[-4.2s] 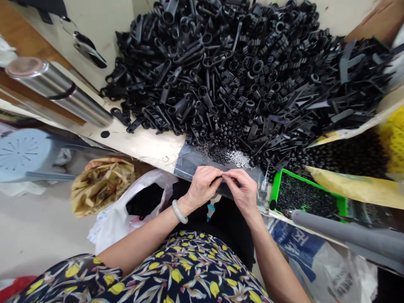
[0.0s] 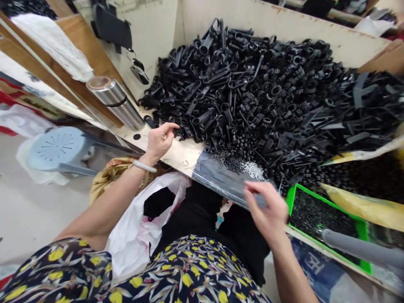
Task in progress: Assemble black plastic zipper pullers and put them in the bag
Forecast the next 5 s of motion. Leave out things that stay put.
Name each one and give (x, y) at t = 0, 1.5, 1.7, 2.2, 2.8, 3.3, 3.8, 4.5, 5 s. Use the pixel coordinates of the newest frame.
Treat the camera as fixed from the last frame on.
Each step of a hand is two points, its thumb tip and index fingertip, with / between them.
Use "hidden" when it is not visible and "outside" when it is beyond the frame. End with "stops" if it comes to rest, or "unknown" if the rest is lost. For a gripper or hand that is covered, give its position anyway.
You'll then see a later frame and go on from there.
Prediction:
black plastic puller with ring end: hidden (208, 178) (214, 179) (217, 183) (216, 179) (219, 182) stops
left hand: (172, 133)/(179, 129) (215, 181)/(211, 168) (223, 182)/(219, 180) (229, 184)/(223, 191) (229, 178)/(222, 185) (231, 180)/(227, 187) (229, 180)/(225, 190) (229, 183)/(223, 190) (231, 183)/(225, 193)
right hand: (243, 187)/(240, 183) (229, 178)/(226, 178) (229, 181)/(226, 180) (238, 184)/(234, 183) (238, 177)/(235, 177) (233, 180)/(229, 180) (232, 182)/(229, 183) (231, 188)/(227, 186) (230, 191)/(228, 185)

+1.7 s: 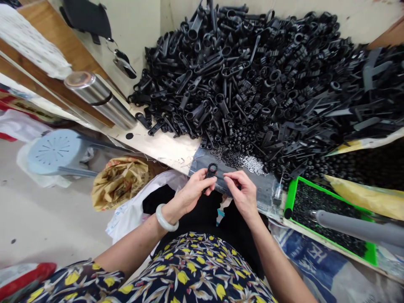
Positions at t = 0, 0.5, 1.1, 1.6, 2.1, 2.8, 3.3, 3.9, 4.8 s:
black plastic puller with ring end: (210, 176) (214, 180) (212, 177) (215, 179) (214, 180) (214, 181) (216, 181) (220, 185) (221, 185)
left hand: (220, 179)/(216, 177) (226, 182)/(220, 188) (225, 175)/(220, 183) (228, 177)/(224, 184) (226, 177)/(222, 187) (226, 180)/(220, 188) (228, 181)/(223, 190) (230, 197)/(230, 192) (225, 200)/(229, 191)
right hand: (227, 178)/(224, 177) (236, 180)/(232, 179) (235, 173)/(233, 173) (230, 177)/(227, 177) (229, 179)/(227, 180) (229, 185)/(224, 183) (228, 188)/(225, 182) (227, 191)/(224, 186) (227, 189)/(224, 188)

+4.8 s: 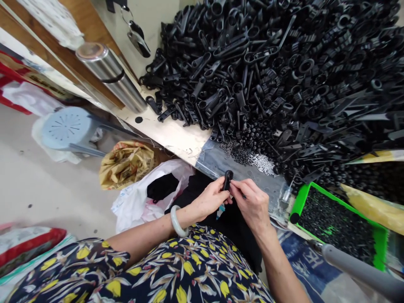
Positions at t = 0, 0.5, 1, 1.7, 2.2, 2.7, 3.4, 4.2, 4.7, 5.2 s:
left hand: (231, 196)/(236, 188) (229, 193)/(234, 186) (229, 193)/(233, 185) (227, 193)/(232, 187) (225, 193)/(230, 187) (228, 193)/(228, 187) (227, 193)/(231, 186) (229, 195)/(230, 184) (234, 189)/(233, 184) (233, 188)/(233, 183)

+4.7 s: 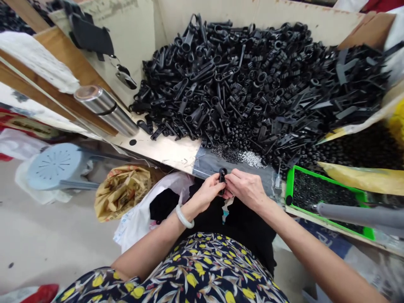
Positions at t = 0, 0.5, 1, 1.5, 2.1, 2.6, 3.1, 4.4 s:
thin metal pin tool: hidden hidden hidden (280, 179) (253, 186) (231, 185) (229, 184) hidden
left hand: (230, 184)/(229, 181) (228, 184)/(228, 180) (227, 180)/(228, 177) (235, 180)/(234, 174) (232, 182)/(230, 178) (232, 184)/(229, 183) stops
right hand: (228, 179)/(229, 182) (229, 178)/(230, 183) (270, 166)/(265, 163) (280, 170)/(283, 179) (254, 192)/(248, 186) (232, 184)/(227, 187) stops

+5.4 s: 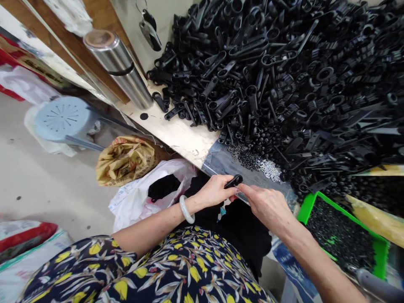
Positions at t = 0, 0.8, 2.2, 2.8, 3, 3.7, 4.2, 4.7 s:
black plastic puller with ring end: (234, 183) (237, 171) (233, 160) (222, 154) (224, 155) (220, 164) (215, 154) (216, 163)
left hand: (239, 190)/(235, 194) (244, 178)/(243, 179) (237, 166)/(239, 157) (226, 157)/(228, 155) (224, 159)/(230, 153) (218, 168)/(221, 153) (216, 145)/(221, 152) (214, 164)/(217, 164)
right hand: (250, 195)/(240, 191) (254, 182)/(246, 175) (266, 190)/(261, 181) (256, 180)/(251, 173) (246, 170)/(239, 164) (247, 178)/(239, 170) (254, 187)/(248, 179) (246, 166)/(242, 167)

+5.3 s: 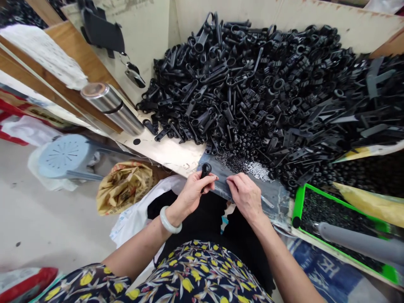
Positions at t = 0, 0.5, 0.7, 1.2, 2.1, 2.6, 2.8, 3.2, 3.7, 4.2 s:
black plastic puller with ring end: (205, 173) (221, 192) (221, 185) (224, 178) (227, 185) (235, 188) (236, 186) (237, 192) (234, 193) (231, 194)
left hand: (218, 176)/(215, 180) (234, 198)/(230, 203) (232, 189)/(227, 195) (234, 183)/(227, 188) (246, 194)/(238, 191) (254, 193)/(248, 196) (254, 194)/(247, 196) (248, 195)/(246, 199) (243, 202)/(244, 201) (241, 199)/(243, 198)
right hand: (230, 180)/(227, 181) (234, 200)/(231, 199) (241, 195)/(238, 195) (246, 191)/(243, 191) unknown

